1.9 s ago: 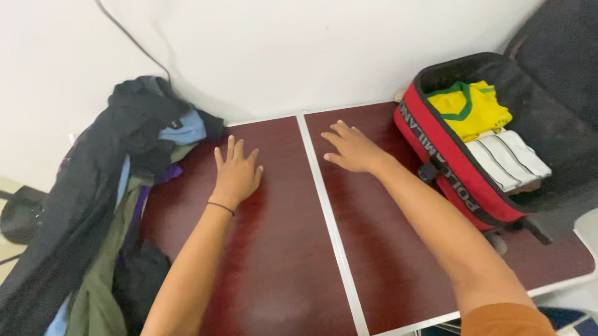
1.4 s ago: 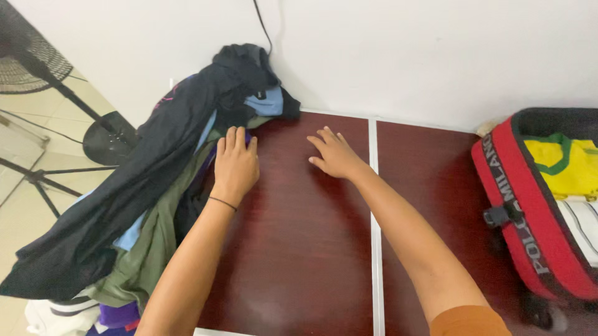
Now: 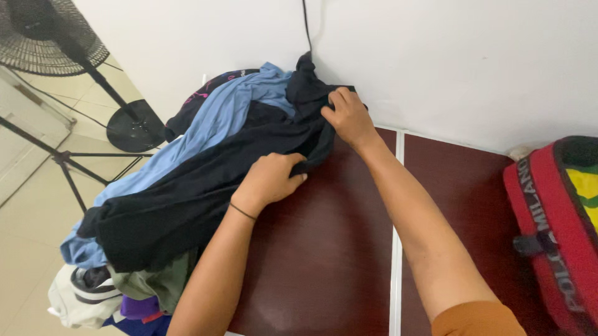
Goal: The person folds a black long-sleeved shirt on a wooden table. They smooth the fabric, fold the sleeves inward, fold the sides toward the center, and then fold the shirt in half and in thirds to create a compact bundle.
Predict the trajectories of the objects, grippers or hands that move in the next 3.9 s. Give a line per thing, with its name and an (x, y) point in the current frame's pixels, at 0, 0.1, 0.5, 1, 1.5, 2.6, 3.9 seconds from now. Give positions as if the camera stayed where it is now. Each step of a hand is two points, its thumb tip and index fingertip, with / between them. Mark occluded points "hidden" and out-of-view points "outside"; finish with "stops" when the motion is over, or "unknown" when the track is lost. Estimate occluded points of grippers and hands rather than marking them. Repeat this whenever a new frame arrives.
black shirt: (224, 173) (259, 171) (292, 179) (337, 195) (317, 185) (316, 188) (343, 190)
left hand: (307, 177)/(303, 159) (330, 187)/(322, 173) (352, 160)/(343, 147) (350, 152)/(341, 145) (386, 180)/(374, 170) (391, 186)/(386, 182) (296, 121)/(300, 125)
right hand: (329, 115)/(329, 113) (353, 133)/(352, 130) (409, 184)/(387, 170) (442, 203)/(435, 182) (427, 158)/(433, 163) (424, 185)/(422, 176) (442, 222)/(436, 209)

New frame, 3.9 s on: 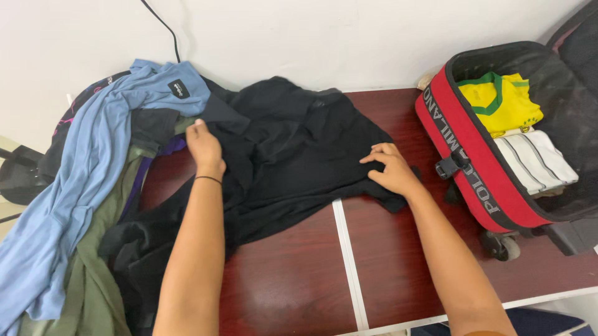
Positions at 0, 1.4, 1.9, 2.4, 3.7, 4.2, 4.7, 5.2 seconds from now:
black shirt: (266, 177) (279, 179) (306, 174) (310, 179) (318, 174) (310, 189) (304, 193) (303, 203)
left hand: (199, 120)/(206, 122) (274, 142)/(274, 124) (281, 174)/(250, 140) (285, 132)/(278, 125) (303, 160)/(281, 134) (285, 149)/(270, 138) (272, 171)/(260, 145) (267, 167)/(256, 149)
right hand: (372, 174)/(363, 163) (302, 174)/(322, 158) (346, 179)/(334, 148) (334, 142)/(341, 133) (356, 141)/(354, 116) (328, 146)/(333, 125) (348, 177)/(355, 151) (385, 159)/(385, 145)

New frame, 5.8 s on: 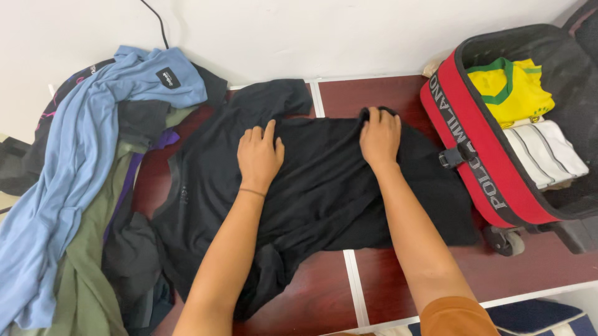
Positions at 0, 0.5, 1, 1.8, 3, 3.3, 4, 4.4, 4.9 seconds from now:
black shirt: (308, 191) (307, 200) (306, 195) (307, 193) (295, 194) (299, 189) (272, 184) (280, 184) (303, 201)
left hand: (278, 141)/(272, 122) (269, 164)/(249, 146) (257, 144)/(235, 138) (266, 133)/(252, 121) (262, 143)/(240, 123) (267, 140)/(251, 121) (354, 162)/(357, 142) (354, 161)/(356, 141) (313, 157)/(313, 149)
right hand: (365, 124)/(374, 109) (359, 155)/(365, 134) (398, 119)/(407, 108) (360, 141)/(371, 129) (351, 126)/(359, 111) (354, 134)/(361, 114) (395, 193)/(401, 191) (414, 244)/(424, 246) (370, 176)/(373, 169)

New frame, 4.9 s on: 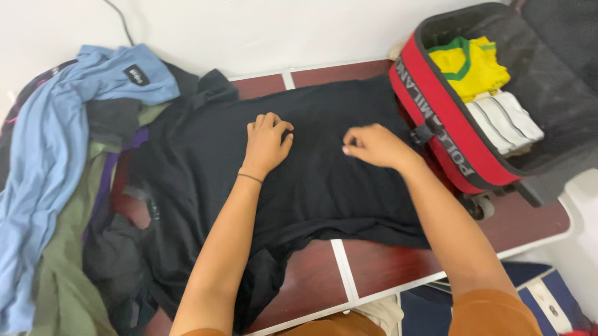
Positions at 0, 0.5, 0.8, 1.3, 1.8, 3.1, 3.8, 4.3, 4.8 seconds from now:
black shirt: (285, 182) (278, 179) (281, 178) (289, 214) (281, 227) (270, 215) (273, 227) (281, 226) (281, 226)
left hand: (291, 138)/(290, 131) (240, 127)/(236, 122) (243, 133)/(235, 122) (259, 172)/(247, 151) (195, 151)/(183, 141) (147, 165)/(135, 154) (142, 165)/(136, 153) (151, 163)/(143, 163) (145, 159)/(130, 159)
right hand: (347, 151)/(349, 145) (295, 107)/(299, 106) (300, 119)/(300, 110) (314, 152)/(314, 140) (271, 154)/(270, 144) (199, 112)/(204, 100) (203, 199)/(180, 187) (231, 155)/(238, 154) (233, 146)/(230, 132)

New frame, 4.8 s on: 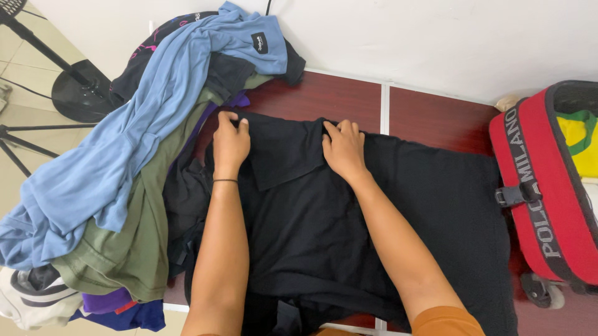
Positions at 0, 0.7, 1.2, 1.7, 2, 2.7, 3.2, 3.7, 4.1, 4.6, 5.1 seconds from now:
black shirt: (341, 229) (338, 226) (343, 229) (357, 221) (354, 207) (353, 214) (347, 234) (348, 226) (347, 221) (349, 224) (346, 225)
left hand: (246, 120)/(233, 116) (263, 132)/(251, 111) (277, 132)/(268, 113) (326, 154)/(315, 124) (318, 139)/(304, 111) (328, 162)/(315, 137) (321, 168)/(310, 143) (321, 130)/(307, 119) (321, 141)/(308, 117) (360, 149)/(357, 124) (359, 149)/(356, 124)
right hand: (324, 137)/(326, 123) (292, 149)/(305, 119) (318, 153)/(332, 125) (409, 159)/(424, 140) (403, 135)/(413, 116) (404, 150)/(412, 132) (403, 173)/(414, 156) (401, 146)/(409, 127) (441, 147)/(458, 130) (384, 153)/(392, 130) (437, 147)/(456, 130)

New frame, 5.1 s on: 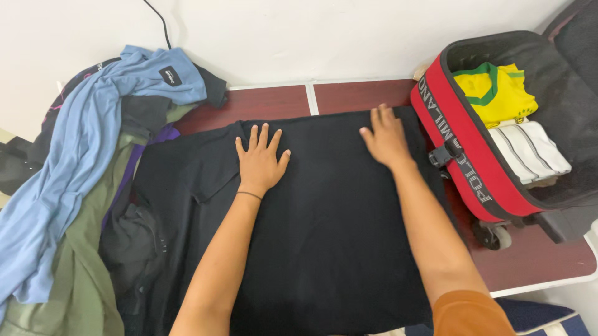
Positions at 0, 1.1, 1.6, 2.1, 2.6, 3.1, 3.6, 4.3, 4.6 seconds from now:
black shirt: (299, 229) (289, 228) (287, 233) (291, 232) (288, 231) (289, 230) (289, 238) (294, 227) (293, 226)
left hand: (287, 152)/(278, 130) (164, 151)/(150, 152) (161, 152)/(147, 156) (154, 154)/(143, 153) (148, 150)/(135, 155) (158, 161)/(147, 163) (195, 172)/(161, 160) (247, 154)/(229, 132) (251, 152)/(232, 128)
right hand: (363, 129)/(376, 109) (228, 131)/(241, 130) (229, 134)/(239, 132) (233, 136)/(240, 124) (227, 123)/(239, 129) (225, 130)/(232, 122) (257, 170)/(251, 155) (300, 152)/(300, 126) (307, 145)/(310, 121)

